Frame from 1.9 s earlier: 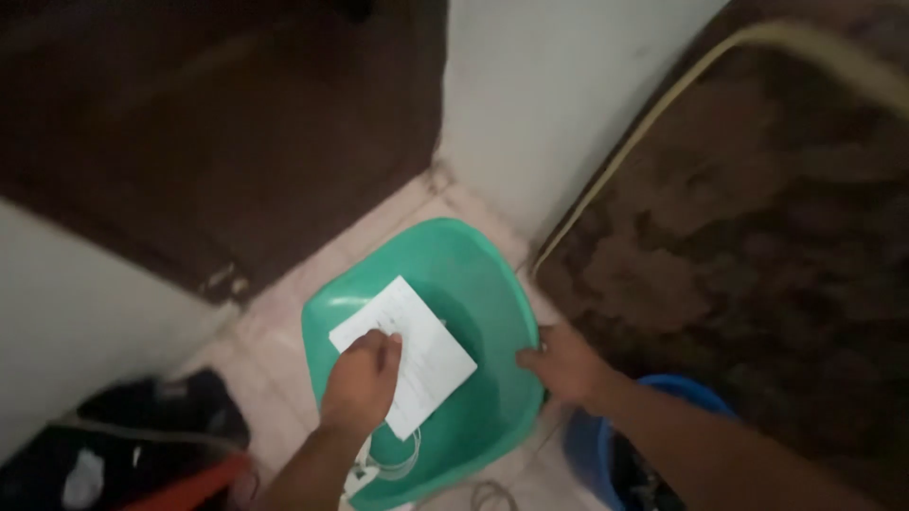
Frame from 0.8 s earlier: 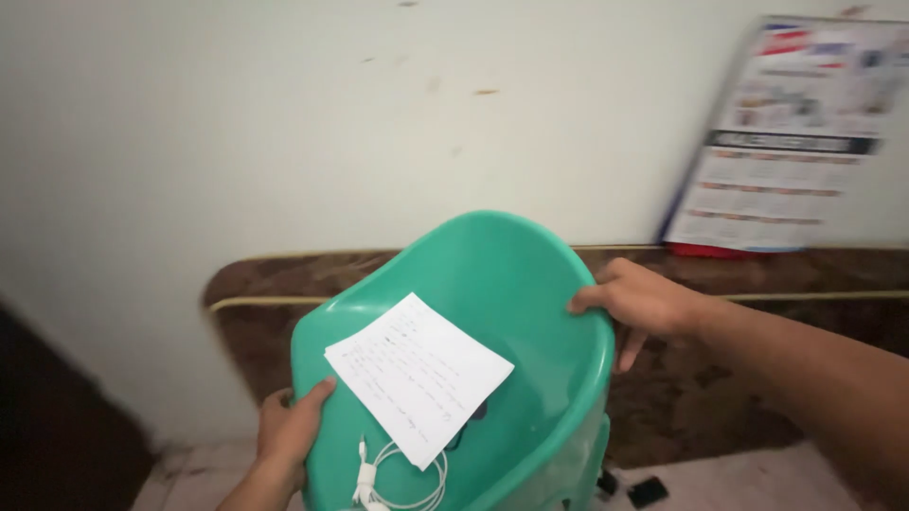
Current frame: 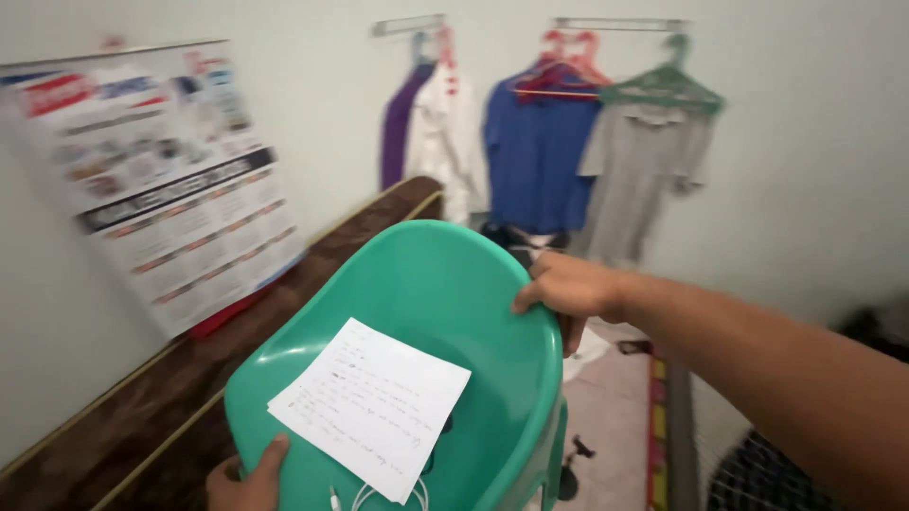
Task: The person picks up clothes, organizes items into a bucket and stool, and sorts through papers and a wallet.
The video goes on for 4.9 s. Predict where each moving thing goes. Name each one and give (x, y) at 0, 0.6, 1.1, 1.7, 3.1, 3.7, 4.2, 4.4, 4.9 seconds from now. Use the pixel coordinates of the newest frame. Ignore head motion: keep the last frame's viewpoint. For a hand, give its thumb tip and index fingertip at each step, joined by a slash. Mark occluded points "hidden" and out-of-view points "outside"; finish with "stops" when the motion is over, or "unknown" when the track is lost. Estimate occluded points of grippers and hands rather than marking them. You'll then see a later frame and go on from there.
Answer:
green plastic stool: (412, 380) (403, 393) (397, 400) (372, 421) (390, 448) (411, 468) stops
left hand: (285, 440)/(241, 465) (282, 446)/(230, 469) (272, 446)/(222, 467) (257, 492)/outside outside outside outside outside outside
right hand: (519, 305)/(527, 326) (512, 305)/(522, 322) (504, 312)/(511, 329) (467, 318)/(473, 320) (456, 345)/(459, 334) (491, 358)/(491, 367) (464, 492)/(457, 503) (419, 510)/outside outside

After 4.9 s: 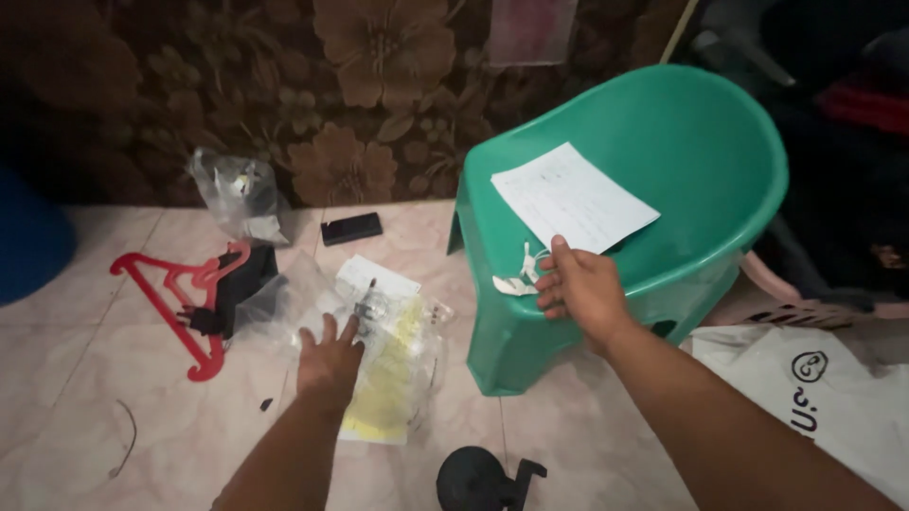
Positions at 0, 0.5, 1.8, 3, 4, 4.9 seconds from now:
clear plastic bag with black print: (348, 329) (398, 289) (551, 219) (539, 243) (512, 239) (499, 250)
left hand: (348, 374)/(360, 346) (440, 245)/(473, 231) (406, 246)/(400, 270) (400, 201)/(402, 192) (356, 153)/(379, 162) (359, 199)/(313, 233)
right hand: (559, 241)/(544, 271) (504, 289)/(512, 244) (676, 191)/(661, 186) (692, 193)/(712, 183) (637, 224)/(664, 192) (646, 224)/(660, 204)

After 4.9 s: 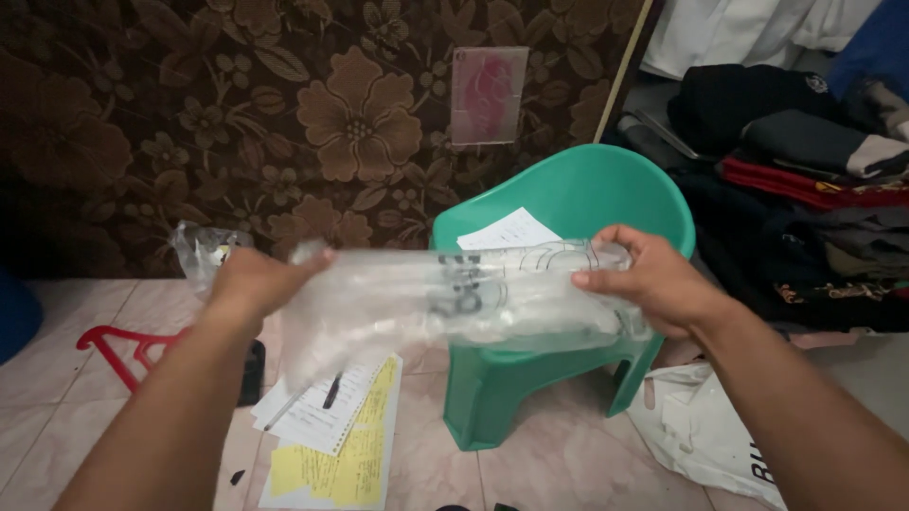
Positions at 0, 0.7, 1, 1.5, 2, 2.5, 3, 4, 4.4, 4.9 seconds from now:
clear plastic bag with black print: (462, 301) (453, 320) (474, 312) (513, 284) (487, 294) (522, 299) (529, 333) (508, 264) (496, 253) (506, 269)
left hand: (335, 261)/(292, 293) (449, 327)/(450, 317) (440, 367)/(443, 344) (483, 259)/(496, 241) (411, 209)/(384, 190) (426, 288)/(446, 201) (422, 278)/(430, 231) (472, 273)/(493, 255) (446, 248)/(465, 228) (428, 246)/(467, 239)
right hand: (579, 271)/(590, 255) (554, 220)/(571, 157) (592, 250)/(577, 220) (554, 211)/(575, 175) (520, 259)/(504, 276) (540, 247)/(520, 272) (537, 334)/(517, 311) (525, 253)/(511, 242) (527, 272)/(515, 237) (563, 241)/(547, 239)

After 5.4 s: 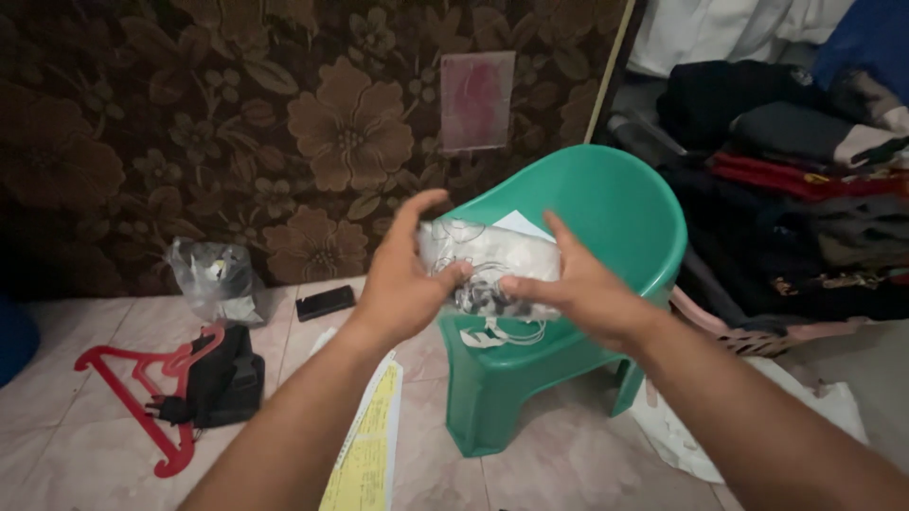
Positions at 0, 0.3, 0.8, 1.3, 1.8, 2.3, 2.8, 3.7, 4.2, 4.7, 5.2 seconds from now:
clear plastic bag with black print: (490, 270) (498, 259) (556, 269) (650, 285) (692, 351) (657, 381) (667, 405) (728, 368) (516, 387) (485, 405) (519, 380)
white shopping bag with logo: (731, 426) (731, 426) (731, 426) (731, 426) (731, 426) (731, 426) (784, 475) outside (618, 242) (566, 257) (582, 277)
left hand: (468, 264)/(440, 199) (482, 283)/(487, 268) (536, 240)/(526, 250) (628, 256)/(620, 264) (670, 329)/(652, 319) (638, 380)/(639, 363) (651, 369)/(630, 356) (714, 321)/(711, 308) (520, 323)/(528, 292) (468, 394)/(480, 363) (498, 341)/(487, 310)
right hand: (520, 263)/(539, 215) (526, 258)/(526, 232) (571, 263)/(549, 246) (667, 274)/(645, 264) (716, 347)/(701, 359) (679, 483)/(679, 462) outside/(706, 499) (863, 245)/(847, 230) (579, 384)/(575, 376) (623, 339)/(612, 339) (639, 398)/(614, 382)

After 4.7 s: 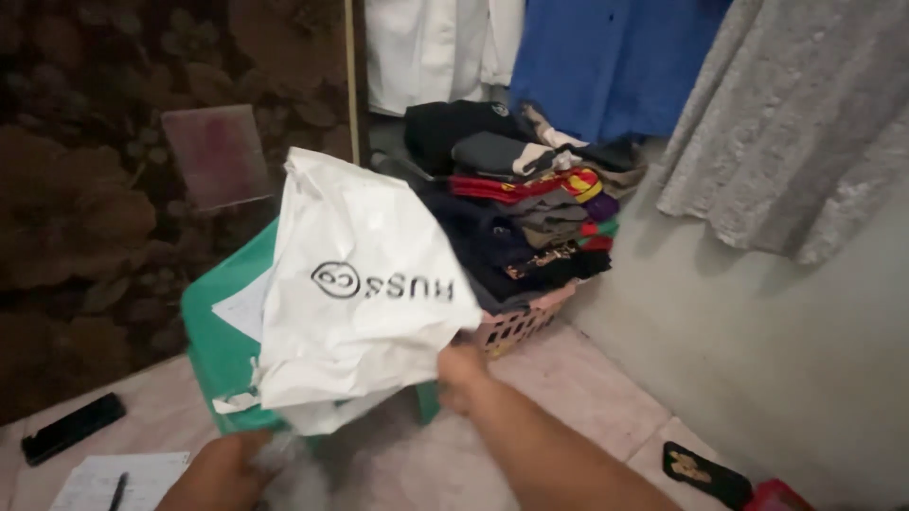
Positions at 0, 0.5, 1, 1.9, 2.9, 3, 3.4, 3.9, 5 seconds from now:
clear plastic bag with black print: (295, 471) (319, 431) (295, 473) (276, 378) (407, 350) (392, 370) hidden hidden hidden
white shopping bag with logo: (362, 291) (375, 306) (375, 340) (348, 261) (439, 373) (422, 381) (396, 435) (412, 404) (435, 420)
left hand: (272, 467)/(283, 428) (284, 400)/(272, 370) (259, 427)/(259, 414) (217, 330)/(209, 322) (316, 332)/(296, 322) (319, 329)/(309, 321) (359, 363)/(323, 309) (293, 345)/(294, 324) (326, 315)/(322, 330)
right hand: (420, 352)/(415, 355) (447, 401)/(427, 394) (441, 286)/(425, 292) (417, 236)/(445, 214) (401, 291)/(419, 276) (402, 308)/(415, 289) (367, 349)/(368, 330) (397, 288)/(400, 276) (422, 234)/(383, 253)

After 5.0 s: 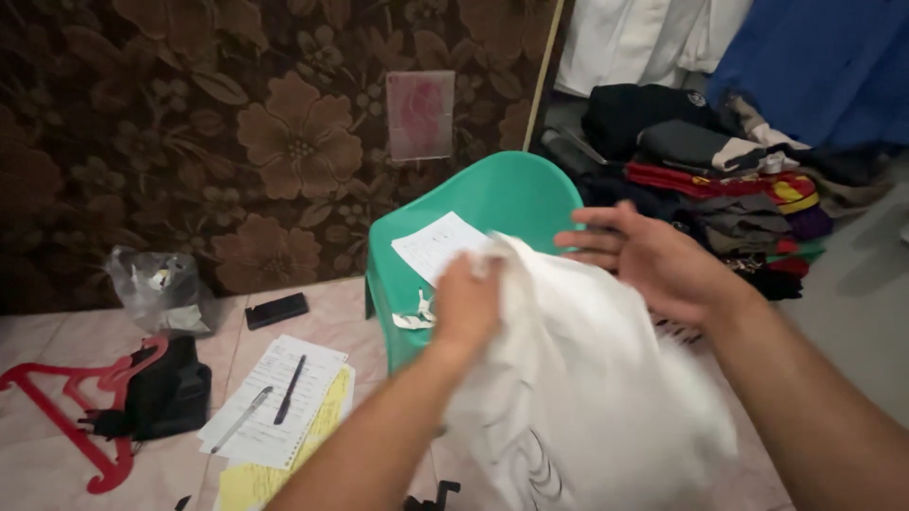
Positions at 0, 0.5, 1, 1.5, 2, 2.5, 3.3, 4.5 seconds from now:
white shopping bag with logo: (575, 390) (504, 279) (519, 304) (581, 320) (526, 327) (516, 295) (542, 284) (514, 292)
left hand: (499, 266)/(490, 279) (405, 238)/(376, 196) (406, 262)/(424, 246) (414, 320)/(409, 285) (381, 259)/(384, 243) (390, 270)/(390, 256) (418, 302)/(413, 282) (422, 317)/(425, 251)
right hand: (623, 206)/(572, 219) (606, 247)/(594, 235) (665, 240)/(632, 247) (667, 203)/(619, 204) (642, 241)/(612, 234) (651, 203)/(622, 198) (647, 183)/(637, 184) (508, 310)/(489, 274)

